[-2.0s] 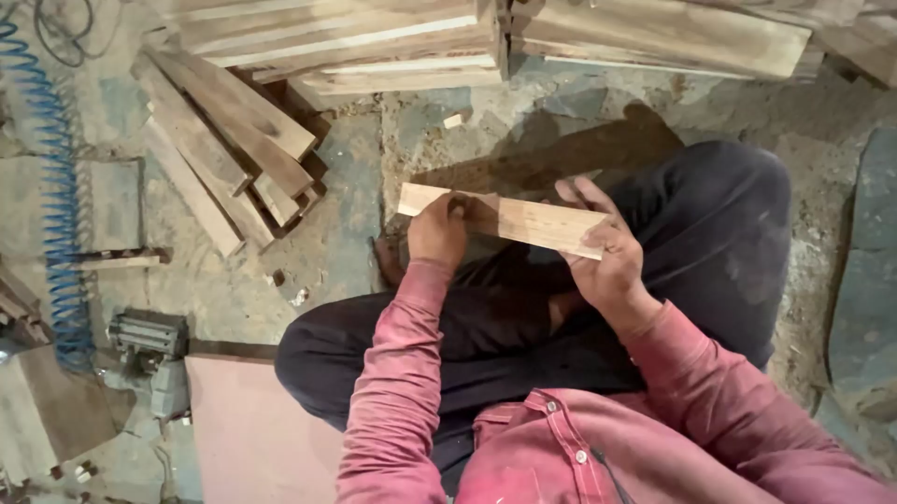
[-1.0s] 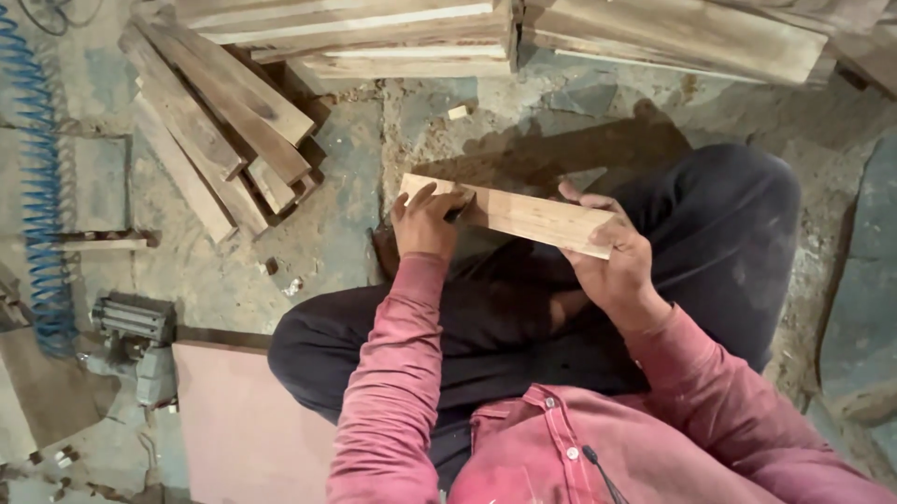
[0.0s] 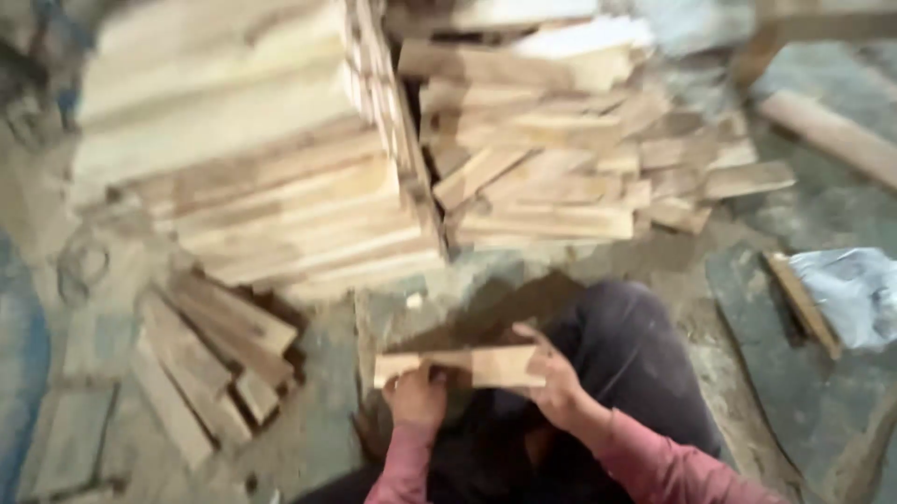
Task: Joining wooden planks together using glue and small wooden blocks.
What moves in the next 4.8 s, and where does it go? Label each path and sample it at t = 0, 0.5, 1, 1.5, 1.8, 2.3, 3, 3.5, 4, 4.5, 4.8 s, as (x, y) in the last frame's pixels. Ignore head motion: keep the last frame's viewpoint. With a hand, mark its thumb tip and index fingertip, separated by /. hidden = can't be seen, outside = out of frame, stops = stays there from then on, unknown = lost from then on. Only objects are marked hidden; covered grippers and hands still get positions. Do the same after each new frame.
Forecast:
light wooden plank: (461, 368) (566, 333) (585, 236) (569, 243) (537, 163) hidden hidden hidden hidden hidden hidden
wooden plank with dark streak: (241, 308) (241, 308) (241, 308) (241, 308) (241, 308) (241, 308) (223, 278) (416, 353) (492, 357) (513, 319) (507, 293)
small putty scraper: (436, 372) (335, 374) (356, 361) (373, 355) (375, 348) (350, 333) (318, 297) (313, 354) (352, 365) (389, 344) (396, 342)
left hand: (441, 377)/(431, 363) (347, 364)/(351, 360) (356, 360)/(359, 365) (372, 346)/(374, 358) (376, 340)/(380, 340) (352, 339)/(348, 331) (320, 301)/(316, 287) (317, 359)/(313, 347) (352, 373)/(349, 364) (388, 345)/(387, 343) (399, 341)/(397, 338)
right hand: (528, 358)/(517, 331) (675, 370)/(650, 352) (652, 358)/(621, 330) (631, 345)/(603, 311) (648, 267)/(599, 226) (441, 252)/(428, 255) (305, 302)/(305, 269) (517, 313)/(473, 344) (570, 346)/(546, 353) (579, 290)/(570, 262) (536, 321)/(520, 260)

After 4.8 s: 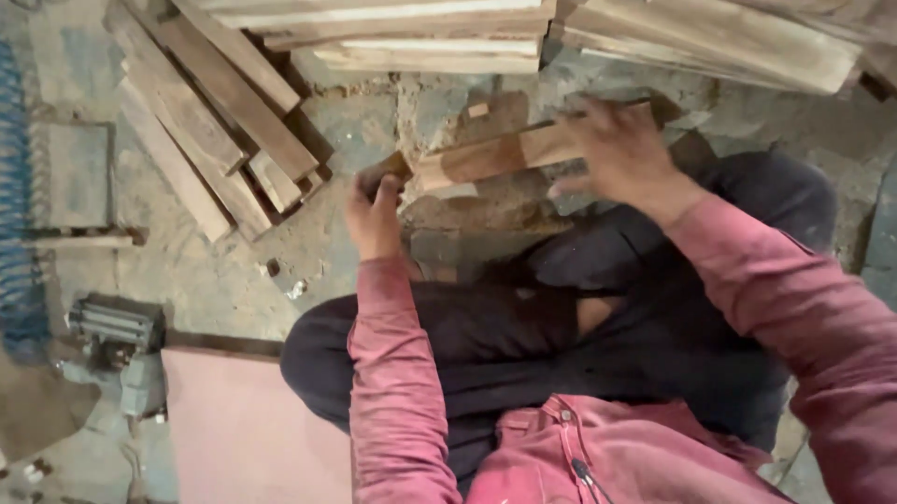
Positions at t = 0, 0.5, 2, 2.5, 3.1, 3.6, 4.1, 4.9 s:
small putty scraper: (384, 175) (404, 166) (429, 175) (424, 191) (445, 174) (434, 161) (450, 182) (452, 171)
left hand: (388, 175)/(387, 170) (403, 169)/(405, 157) (423, 174)/(432, 164) (420, 201)/(430, 187) (462, 193)/(454, 171) (428, 163)/(430, 155) (448, 173)/(450, 159) (454, 159)/(444, 158)
right hand: (556, 188)/(562, 105) (485, 178)/(477, 140) (487, 186)/(484, 150) (483, 179)/(481, 139) (481, 181)/(482, 138) (486, 171)/(488, 140) (486, 177)/(486, 146) (490, 173)/(495, 159)

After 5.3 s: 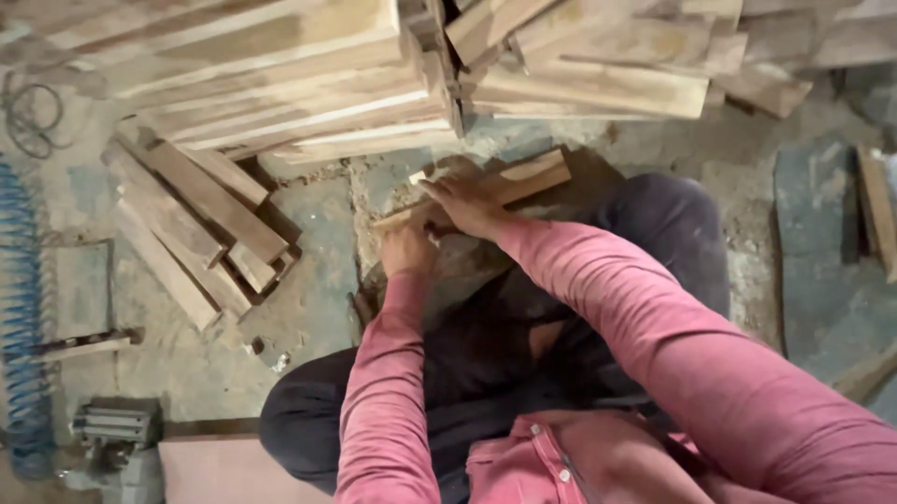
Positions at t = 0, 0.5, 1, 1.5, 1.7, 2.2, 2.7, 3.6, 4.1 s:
wooden plank with dark streak: (474, 196) (412, 187) (474, 207) (455, 214) (465, 209) (464, 219) (470, 185) (472, 170) (496, 176)
small putty scraper: (428, 228) (296, 257) (308, 243) (338, 233) (338, 228) (285, 247) (187, 289) (255, 232) (397, 201)
left hand: (426, 229)/(430, 212) (299, 252)/(295, 245) (313, 240)/(310, 236) (342, 231)/(335, 223) (338, 227)/(330, 220) (283, 247)/(268, 252) (191, 314)/(193, 297) (246, 242)/(219, 243) (398, 205)/(399, 196)
right hand: (436, 214)/(420, 183) (444, 224)/(439, 176) (501, 197)/(497, 192) (480, 227)/(472, 199) (460, 234)/(460, 216) (437, 214)/(427, 197) (445, 224)/(426, 197) (424, 204)/(412, 183) (450, 163)/(450, 128)

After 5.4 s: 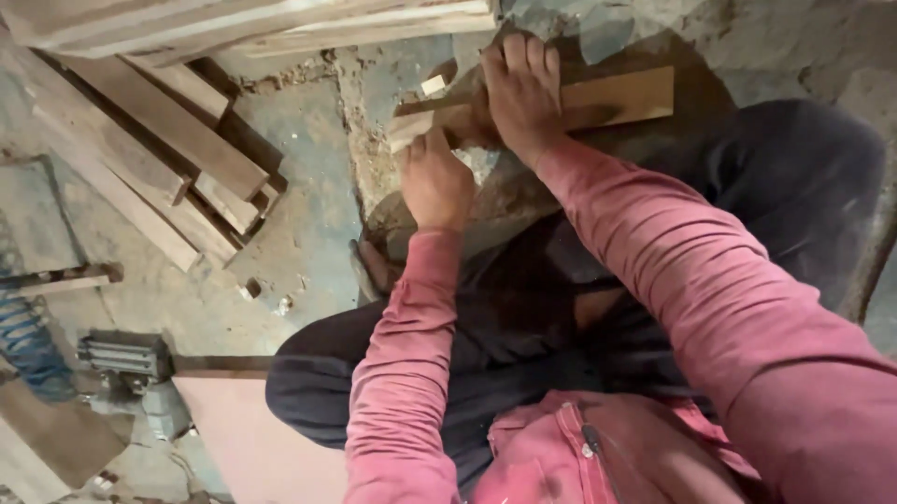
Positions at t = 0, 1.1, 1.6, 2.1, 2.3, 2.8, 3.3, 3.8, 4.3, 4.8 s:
wooden plank with dark streak: (533, 112) (536, 120) (537, 126) (534, 124) (538, 123) (538, 122) (536, 120) (528, 125) stops
small putty scraper: (446, 134) (463, 150) (455, 153) (390, 165) (408, 158) (438, 168) (404, 152) (446, 155) (373, 172) (403, 177)
left hand: (442, 153)/(437, 127) (456, 172)/(462, 150) (452, 169)/(445, 136) (388, 167)/(392, 151) (404, 164)/(404, 151) (448, 189)/(431, 159) (403, 165)/(406, 148) (436, 180)/(433, 147) (367, 173)/(373, 160) (397, 182)/(405, 162)
right hand: (496, 74)/(495, 63) (491, 90)/(495, 62) (492, 88)/(492, 64) (493, 95)/(497, 72) (490, 98)/(497, 74) (490, 94)/(494, 68) (492, 93)/(499, 74) (479, 95)/(484, 73) stops

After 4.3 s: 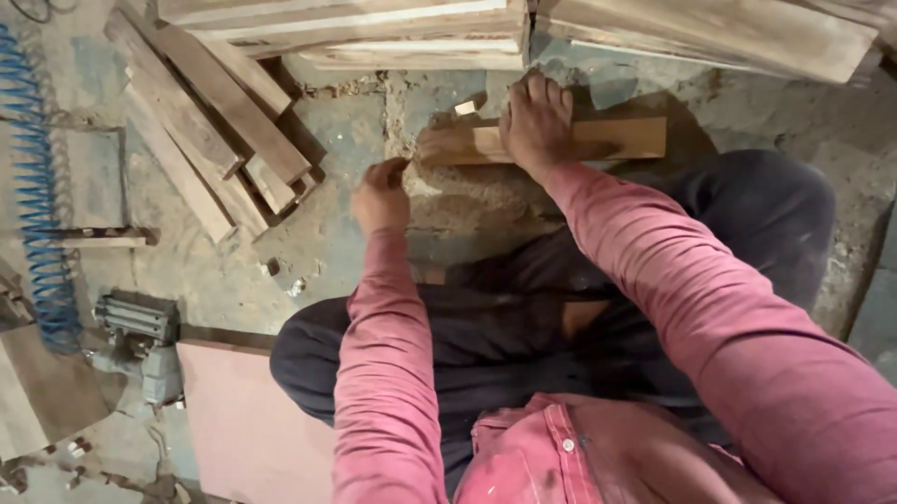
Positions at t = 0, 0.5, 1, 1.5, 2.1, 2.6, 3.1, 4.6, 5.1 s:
wooden plank with dark streak: (542, 141) (542, 145) (543, 141) (538, 131) (527, 149) (525, 149) (540, 127) hidden hidden
wooden plank with small knots: (235, 102) (235, 102) (235, 102) (235, 102) (235, 102) (235, 102) (235, 102) (235, 102) (307, 138)
small putty scraper: (399, 171) (426, 180) (420, 151) (424, 172) (408, 178) (433, 188) (347, 168) (88, 370) (119, 304)
left hand: (394, 171)/(401, 160) (419, 185)/(430, 167) (417, 153)/(423, 145) (419, 175)/(427, 166) (406, 177)/(411, 168) (437, 197)/(434, 179) (350, 166)/(345, 160) (91, 377)/(89, 369) (116, 307)/(122, 298)
right hand: (505, 111)/(514, 90) (502, 114)/(511, 90) (507, 109)/(512, 87) (497, 115)/(506, 101) (512, 179)/(503, 138) (503, 175)/(504, 139) (529, 158)/(516, 113) (268, 176)/(266, 111) (358, 176)/(373, 161)

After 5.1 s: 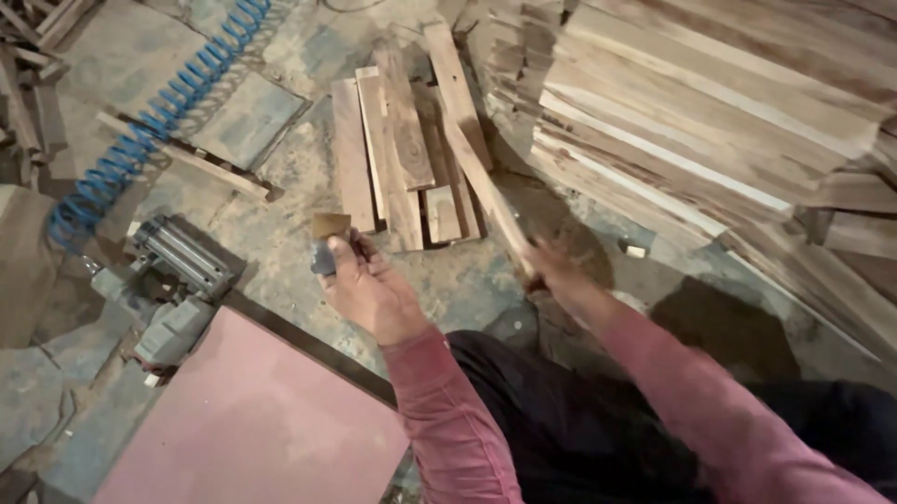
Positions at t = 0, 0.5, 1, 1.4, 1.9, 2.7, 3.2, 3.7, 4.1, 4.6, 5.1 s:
wooden plank with small knots: (485, 193) (615, 346) (687, 346) (686, 335) (683, 341) (686, 344) (688, 345) (679, 336) (683, 338) (690, 332) (690, 330)
small putty scraper: (328, 239) (465, 246) (558, 281) (572, 290) (557, 288) (556, 291) (600, 307) (621, 325) (633, 324) (621, 311) (650, 333)
left hand: (331, 241)/(329, 234) (474, 241)/(465, 231) (562, 283)/(557, 274) (567, 297)/(570, 280) (545, 282)/(552, 273) (554, 289)/(555, 283) (595, 305)/(599, 297) (613, 321)/(619, 311) (626, 319)/(630, 313) (615, 309)/(615, 301) (630, 331)/(655, 328)
right hand: (528, 248)/(526, 241) (695, 388)/(655, 380) (766, 371)/(740, 356) (761, 363)/(746, 344) (747, 367)/(744, 355) (746, 369)/(748, 357) (748, 369)/(748, 357) (740, 364)/(741, 356) (743, 364)/(747, 354) (752, 359)/(752, 350) (753, 359)/(753, 348)

